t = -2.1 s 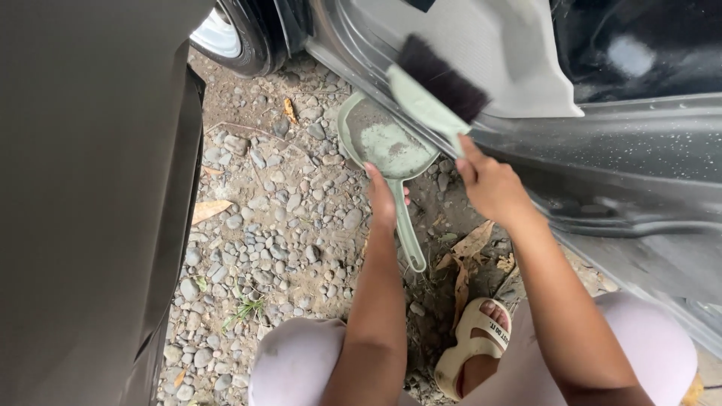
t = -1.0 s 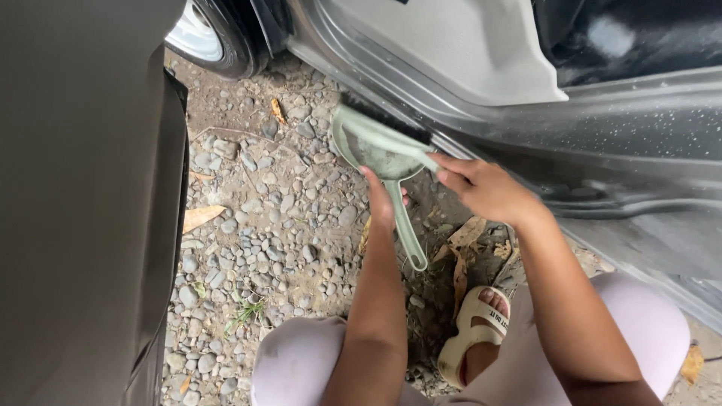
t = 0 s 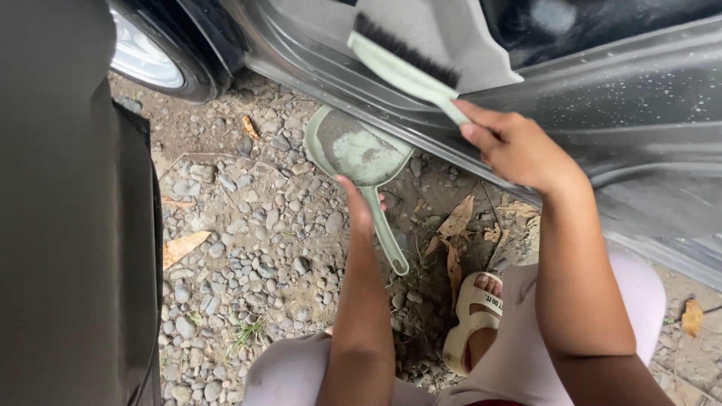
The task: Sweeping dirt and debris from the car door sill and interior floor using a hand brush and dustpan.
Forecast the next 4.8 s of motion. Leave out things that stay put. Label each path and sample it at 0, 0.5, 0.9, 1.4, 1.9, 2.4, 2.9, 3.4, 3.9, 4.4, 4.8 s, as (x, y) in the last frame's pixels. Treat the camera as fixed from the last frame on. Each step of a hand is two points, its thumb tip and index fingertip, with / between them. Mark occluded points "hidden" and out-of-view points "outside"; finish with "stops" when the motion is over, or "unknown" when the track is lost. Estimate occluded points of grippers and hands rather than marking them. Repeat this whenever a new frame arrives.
green hand brush with purple bristles: (404, 74) (404, 92) (384, 106) (374, 111) (403, 145) (394, 180) (395, 183) (455, 119) outside (554, 185) (649, 219)
light green dustpan: (359, 150) (361, 153) (362, 152) (363, 154) (371, 162) (375, 154) (375, 164) (399, 179) (448, 196) (459, 216) (475, 220)
left hand: (333, 171)/(359, 179) (337, 177)/(367, 184) (337, 176)/(372, 186) (338, 174)/(373, 183) (350, 176)/(381, 187) (352, 176)/(383, 187) (349, 184)/(374, 198) (368, 185)/(392, 207) (417, 196)/(446, 228) (428, 210)/(448, 246) (447, 218)/(464, 251)
right hand: (462, 127)/(452, 106) (456, 136)/(449, 116) (440, 147)/(431, 131) (410, 157)/(406, 138) (444, 184)/(439, 168) (434, 204)/(429, 196) (432, 208)/(432, 200) (494, 189)/(491, 167) outside (557, 288)/(571, 252) (656, 335)/(677, 301)

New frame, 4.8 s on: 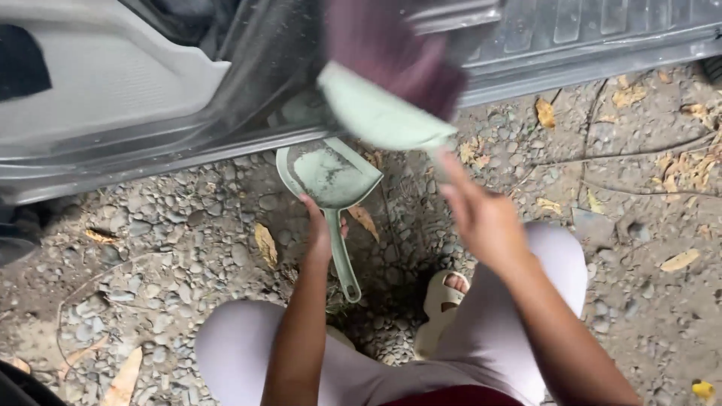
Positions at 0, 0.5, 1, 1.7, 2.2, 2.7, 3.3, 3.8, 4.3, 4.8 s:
green hand brush with purple bristles: (387, 113) (394, 159) (411, 157) (406, 136) (384, 161) (385, 144) (402, 134) (414, 96) (393, 142) (396, 125)
light green dustpan: (327, 176) (353, 191) (373, 179) (385, 181) (383, 186) (377, 177) stops
left hand: (301, 194)/(341, 203) (327, 202)/(363, 210) (347, 193)/(387, 195) (355, 189)/(390, 197) (352, 192)/(386, 198) (348, 192)/(382, 195) stops
right hand: (446, 193)/(443, 159) (468, 189)/(450, 169) (480, 198)/(468, 175) (487, 171)/(473, 143) (462, 183)/(446, 157) (466, 175)/(452, 144) (465, 162)/(452, 137) (506, 140)/(502, 116) (480, 168)/(467, 137) (488, 162)/(475, 134)

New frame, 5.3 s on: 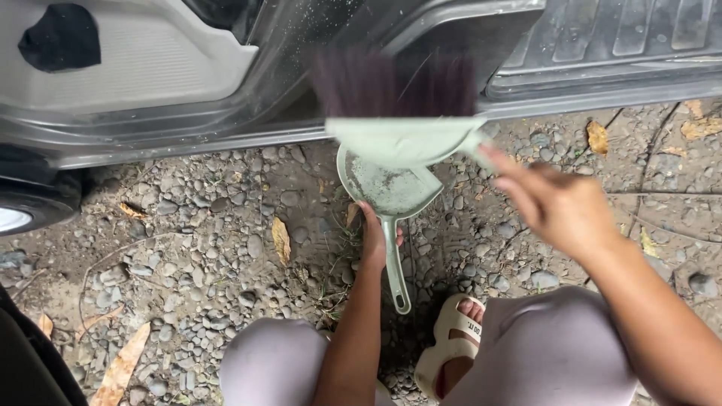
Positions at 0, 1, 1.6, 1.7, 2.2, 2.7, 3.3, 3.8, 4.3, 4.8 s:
green hand brush with purple bristles: (406, 133) (377, 133) (389, 121) (396, 122) (395, 93) (397, 90) (360, 144) (334, 170) (339, 151) (346, 89)
light green dustpan: (387, 185) (380, 190) (387, 203) (388, 203) (390, 193) (392, 192) (393, 199) (389, 208) (389, 205) (376, 195)
left hand: (359, 202)/(386, 201) (349, 210)/(385, 213) (360, 228)/(411, 236) (360, 226)/(402, 227) (363, 221)/(393, 219) (364, 219)/(395, 218) (365, 222)/(403, 221) (359, 223)/(400, 220) (361, 226)/(396, 222) (353, 226)/(386, 222)
right hand: (502, 182)/(488, 148) (466, 185)/(457, 159) (482, 188)/(474, 147) (486, 182)/(480, 144) (482, 172)/(480, 126) (471, 162)/(471, 114) (443, 191)/(433, 149) (427, 209)/(413, 173) (434, 197)/(422, 160) (449, 164)/(441, 123)

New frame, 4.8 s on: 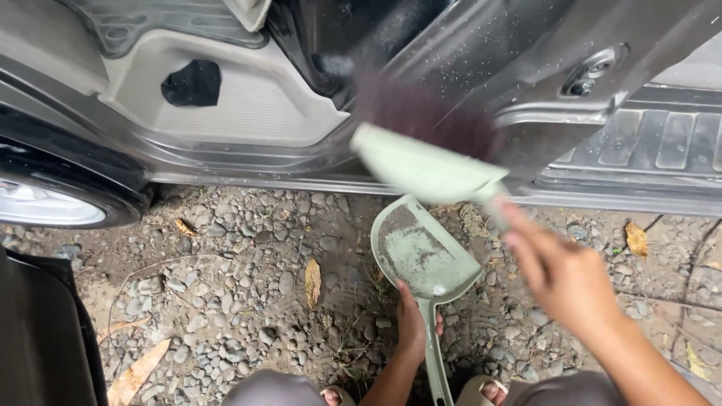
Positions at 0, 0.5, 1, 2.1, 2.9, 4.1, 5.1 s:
green hand brush with purple bristles: (428, 162) (505, 144) (487, 158) (418, 179) (352, 234) (484, 95) (392, 201)
light green dustpan: (423, 256) (424, 254) (428, 255) (415, 256) (388, 261) (384, 247) (401, 247)
left hand: (399, 281)/(427, 284) (399, 278)/(432, 285) (404, 282)/(431, 286) (397, 284)/(407, 287) (375, 278)/(390, 282) (374, 273)/(408, 280) (388, 270)/(403, 274)
right hand: (513, 239)/(508, 202) (580, 241)/(587, 201) (561, 245)/(564, 210) (489, 239)/(478, 210) (411, 265)/(402, 246) (540, 201)/(545, 162) (455, 255)/(450, 243)

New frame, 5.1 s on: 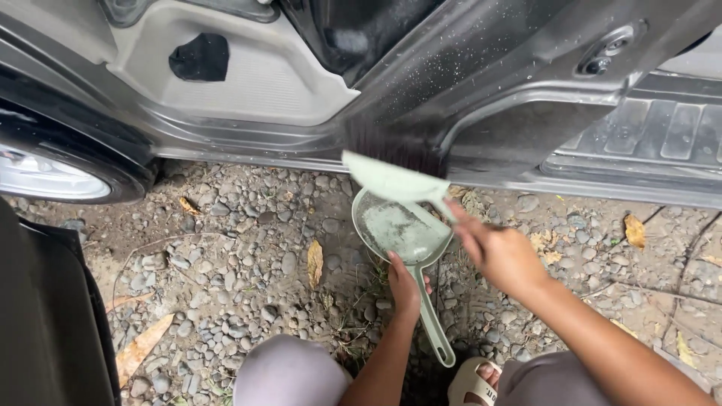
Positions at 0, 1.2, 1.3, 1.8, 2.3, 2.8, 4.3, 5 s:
green hand brush with purple bristles: (396, 179) (393, 160) (419, 136) (415, 173) (367, 143) (308, 178) (328, 84) (353, 205)
light green dustpan: (402, 229) (387, 226) (393, 228) (418, 233) (392, 233) (382, 235) (352, 225) (364, 231)
left hand: (388, 251)/(402, 256) (381, 248)/(388, 256) (385, 251)/(409, 257) (411, 251)/(416, 252) (389, 256)/(396, 257) (377, 252)/(381, 259) (345, 242)/(359, 249) (361, 235)/(373, 248)
right hand: (456, 234)/(451, 223) (456, 219)/(455, 197) (489, 210)/(491, 173) (484, 235)/(480, 198) (459, 202)/(450, 165) (365, 207)/(360, 201) (373, 138)/(366, 112) (395, 247)/(393, 246)

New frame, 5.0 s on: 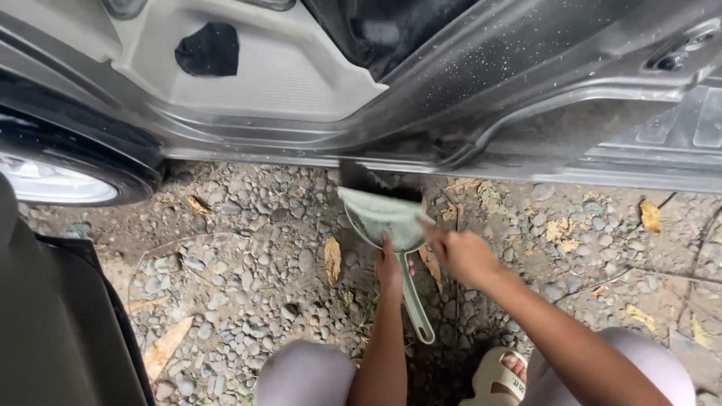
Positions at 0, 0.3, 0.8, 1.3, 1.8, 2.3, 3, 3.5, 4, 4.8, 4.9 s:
green hand brush with purple bristles: (382, 205) (404, 183) (457, 227) (502, 198) (493, 221) (471, 233) (434, 168) (409, 170) (488, 139) (464, 199) (461, 218)
light green dustpan: (386, 228) (395, 221) (428, 221) (443, 220) (438, 223) (420, 216) (388, 213) (402, 218) (427, 222) stops
left hand: (385, 233)/(394, 245) (390, 234)/(400, 245) (426, 236)/(431, 248) (438, 236)/(444, 247) (437, 237)/(440, 248) (429, 241)/(433, 247) (387, 233)/(393, 240) (395, 237)/(402, 245) (421, 238)/(422, 249) (420, 235)/(429, 243) (422, 232)/(432, 240)
right hand: (429, 248)/(425, 247) (462, 238)/(455, 210) (506, 270)/(498, 257) (556, 247)/(546, 238) (555, 263)/(550, 251) (527, 267)/(528, 264) (486, 225)/(479, 198) (464, 230)/(458, 202) (539, 219)/(542, 183) (522, 258)/(515, 233) (511, 263)/(504, 248)

